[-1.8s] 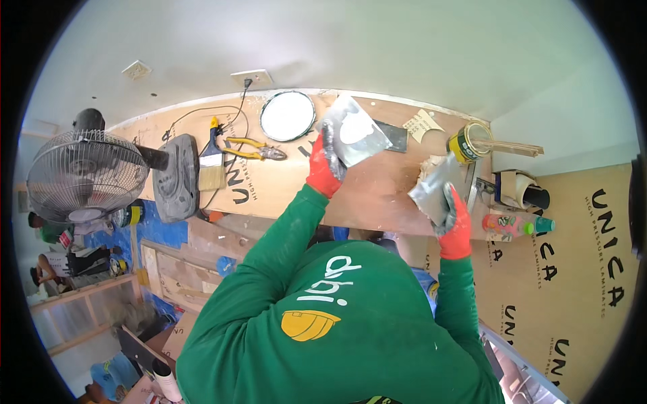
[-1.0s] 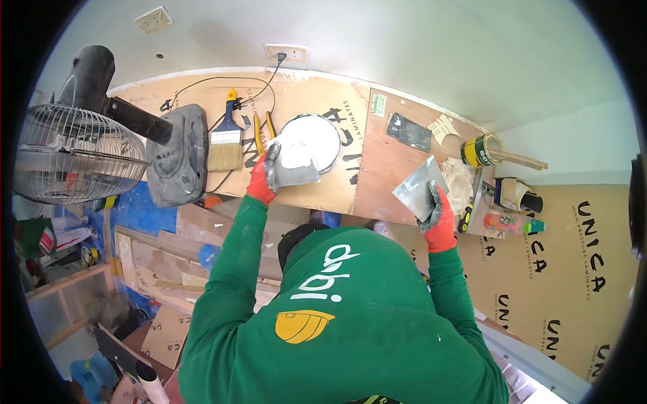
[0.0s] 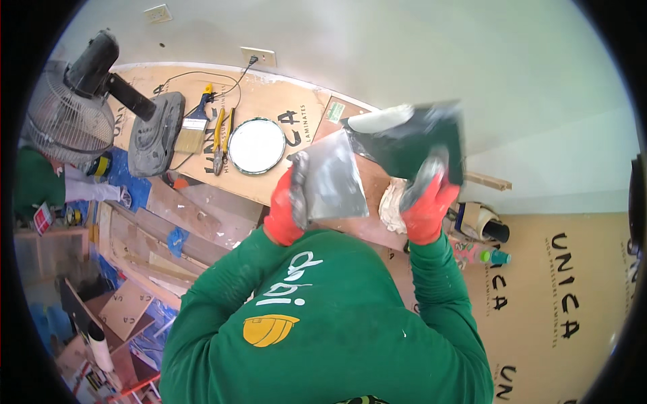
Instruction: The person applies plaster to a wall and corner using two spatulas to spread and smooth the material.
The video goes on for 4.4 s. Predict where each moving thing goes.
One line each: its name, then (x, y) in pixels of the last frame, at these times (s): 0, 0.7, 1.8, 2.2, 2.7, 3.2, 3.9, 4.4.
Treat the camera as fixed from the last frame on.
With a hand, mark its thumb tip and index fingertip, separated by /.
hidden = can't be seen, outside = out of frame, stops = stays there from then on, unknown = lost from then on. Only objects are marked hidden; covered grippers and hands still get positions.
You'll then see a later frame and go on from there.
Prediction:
metal plastering spatula: (334, 179) (274, 75) (277, 61) (308, 72) (371, 94) (422, 160) (272, 59) (314, 58)
metal plastering spatula: (412, 141) (393, 178) (410, 191) (421, 190) (438, 206) (424, 189) (410, 149) (425, 182)
left hand: (302, 157)/(325, 153) (273, 85)/(269, 79) (287, 72)/(278, 69) (319, 82)/(307, 79) (382, 106)/(369, 100) (405, 177)/(422, 155) (275, 64)/(265, 62) (325, 71)/(313, 64)
right hand: (404, 164)/(417, 142) (404, 192)/(404, 177) (420, 203)/(422, 190) (429, 202)/(430, 192) (445, 217)/(444, 207) (420, 191)/(433, 175) (430, 145)/(417, 139) (422, 195)/(440, 178)

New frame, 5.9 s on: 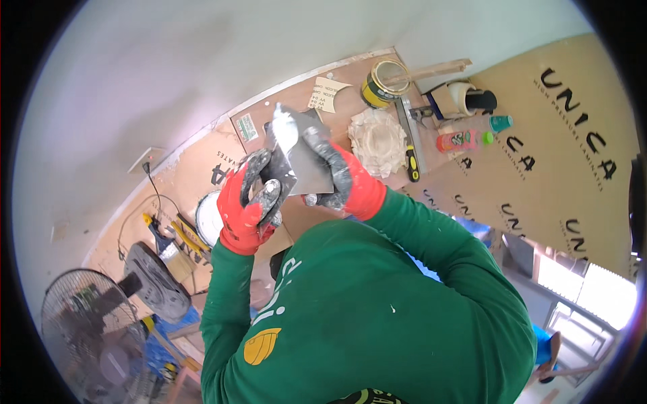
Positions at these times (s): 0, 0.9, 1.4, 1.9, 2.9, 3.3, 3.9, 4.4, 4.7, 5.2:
metal plastering spatula: (280, 162) (192, 206) (183, 199) (182, 201) (172, 174) (183, 186) (199, 183) (170, 185) (179, 208) (198, 206)
metal plastering spatula: (306, 154) (368, 36) (366, 44) (310, 63) (370, 48) (331, 50) (204, 142) (370, 49) (313, 62) (219, 129)
left hand: (270, 202)/(269, 181) (181, 222)/(176, 205) (175, 223)/(163, 204) (178, 226)/(163, 209) (150, 164)/(162, 159) (161, 178)/(170, 168) (182, 180)/(189, 177) (147, 174)/(162, 172) (154, 200)/(163, 188) (173, 194)/(187, 169)
right hand: (326, 135)/(294, 142) (352, 50)/(362, 44) (354, 51)/(368, 46) (299, 76)/(308, 67) (359, 46)/(371, 44) (320, 68)/(330, 59) (228, 152)/(211, 129) (356, 49)/(364, 47) (298, 75)/(314, 63) (231, 159)/(229, 134)

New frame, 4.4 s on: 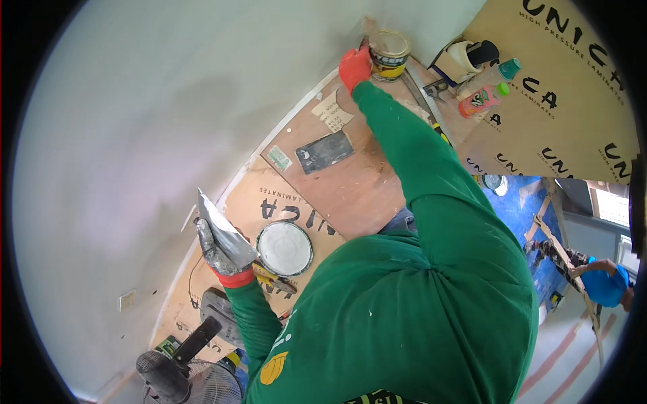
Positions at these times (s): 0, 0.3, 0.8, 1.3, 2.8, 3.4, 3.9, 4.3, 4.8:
metal plastering spatula: (224, 231) (239, 247) (256, 241) (244, 280) (322, 204) (320, 165) (335, 165) (306, 162) (278, 160)
metal plastering spatula: (363, 43) (317, 76) (254, 168) (218, 248) (359, 152) (359, 135) (355, 129) (382, 113) (361, 192)
yellow can with wooden stick: (388, 55) (388, 55) (388, 55) (387, 62) (267, 268) stops
left hand: (200, 227)/(214, 221) (213, 247)/(219, 235) (230, 238)/(236, 212) (223, 290)/(220, 260) (283, 225)/(289, 194) (287, 169)/(298, 153) (301, 167)/(310, 152) (269, 176)/(272, 159) (264, 177)/(249, 162)
right hand: (350, 49)/(357, 44) (308, 93)/(318, 76) (274, 191)/(264, 169) (374, 60)/(398, 23) (407, 115)/(383, 105) (388, 124)/(376, 115) (374, 157)/(365, 140) (401, 112)/(395, 99) (371, 183)/(365, 169)

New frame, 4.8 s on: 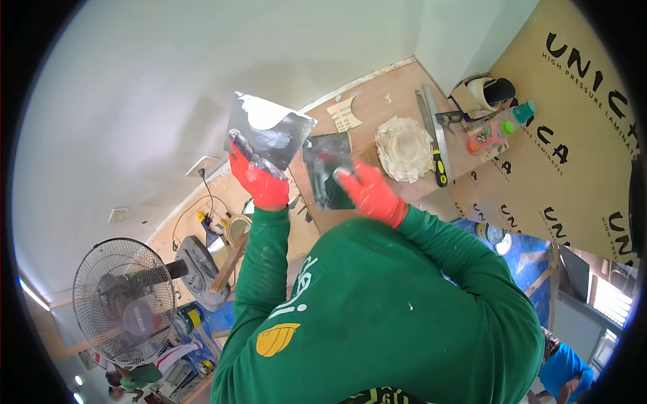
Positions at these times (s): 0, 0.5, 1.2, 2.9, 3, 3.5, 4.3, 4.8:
metal plastering spatula: (268, 131) (316, 152) (287, 171) (287, 149) (288, 149) (263, 154) (254, 181) (230, 163)
metal plastering spatula: (332, 182) (368, 105) (388, 52) (323, 135) (327, 131) (413, 40) (332, 82) (394, 58)
left hand: (252, 140)/(247, 126) (301, 170)/(302, 152) (272, 175)/(272, 162) (289, 142)/(294, 137) (292, 137)/(297, 130) (242, 144)/(254, 138) (234, 171)/(244, 160) (216, 157)/(230, 147)
right hand: (342, 176)/(343, 164) (381, 120)/(371, 113) (386, 67)/(395, 55) (334, 142)/(317, 117) (340, 145)/(322, 121) (406, 53)/(418, 43) (328, 95)/(330, 79) (394, 75)/(394, 58)

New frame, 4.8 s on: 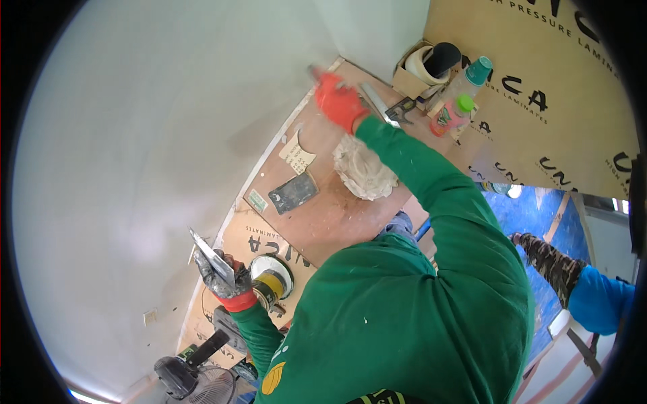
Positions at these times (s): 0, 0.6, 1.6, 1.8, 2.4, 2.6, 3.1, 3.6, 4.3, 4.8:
metal plastering spatula: (212, 259) (231, 270) (269, 230) (264, 233) (267, 221) (266, 234) (258, 233) (259, 224) (258, 224) (261, 231)
metal plastering spatula: (315, 74) (276, 95) (339, 60) (331, 51) (332, 48) (327, 47) (331, 46) (319, 67) (314, 65) (303, 61)
left hand: (198, 259)/(205, 245) (217, 278)/(213, 259) (265, 250)/(258, 233) (260, 254)/(253, 236) (258, 241)/(252, 222) (257, 254)/(251, 237) (249, 252)/(243, 235) (245, 241)/(241, 225) (243, 244)/(238, 227) (247, 247)/(241, 231)
right hand: (324, 91)/(316, 74) (279, 117)/(282, 98) (340, 74)/(345, 68) (330, 68)/(337, 53) (330, 67)/(338, 53) (326, 63)/(334, 48) (331, 62)/(339, 47) (318, 81)/(324, 68) (312, 76)/(319, 61) (302, 79)/(306, 69)

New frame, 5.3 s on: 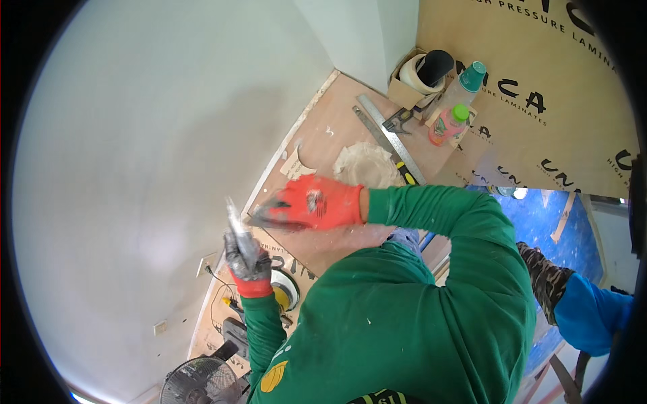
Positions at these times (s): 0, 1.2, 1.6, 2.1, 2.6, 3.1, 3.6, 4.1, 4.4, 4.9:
metal plastering spatula: (241, 232) (257, 237) (266, 244) (269, 241) (268, 245) (264, 249) (258, 247) (257, 250) (253, 245) (260, 256)
metal plastering spatula: (267, 216) (285, 223) (311, 28) (303, 16) (240, 85) (291, 6) (196, 131) outside (230, 36) (237, 18)
left hand: (234, 237)/(237, 223) (255, 262)/(241, 246) (266, 261)/(258, 245) (265, 258)/(259, 242) (256, 261)/(254, 243) (251, 265)/(248, 249) (245, 267)/(241, 250) (245, 271)/(240, 254) (240, 262)/(236, 244) (245, 270)/(243, 254)
right hand: (301, 223)/(275, 212) (297, 248)/(278, 218) (317, 45)/(319, 32) (308, 35)/(312, 22) (239, 112)/(249, 92) (296, 25)/(302, 11) (213, 144)/(214, 126) outside (249, 35)/(255, 18) (248, 42)/(249, 26)

